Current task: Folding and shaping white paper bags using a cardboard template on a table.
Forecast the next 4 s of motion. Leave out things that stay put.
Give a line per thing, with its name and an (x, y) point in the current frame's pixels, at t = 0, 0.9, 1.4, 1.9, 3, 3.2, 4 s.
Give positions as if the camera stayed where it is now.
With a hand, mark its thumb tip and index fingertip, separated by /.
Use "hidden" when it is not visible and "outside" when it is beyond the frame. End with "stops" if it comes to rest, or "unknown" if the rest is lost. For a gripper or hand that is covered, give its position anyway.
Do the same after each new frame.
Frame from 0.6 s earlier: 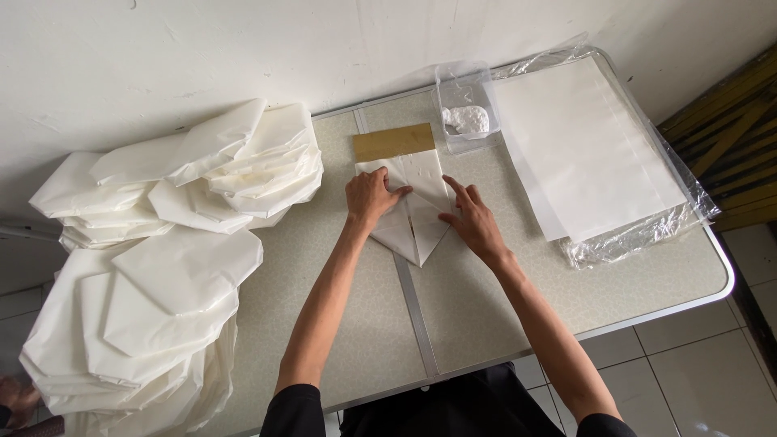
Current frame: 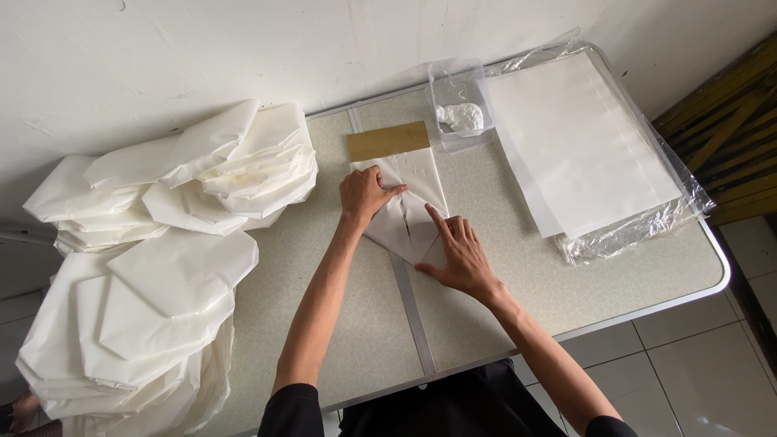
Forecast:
right hand: (414, 270)/(428, 207) (380, 214)/(403, 157) (390, 186)/(422, 138) (390, 223)/(403, 179) (409, 198)/(411, 177) (405, 197)/(408, 179) (404, 258)/(411, 184)

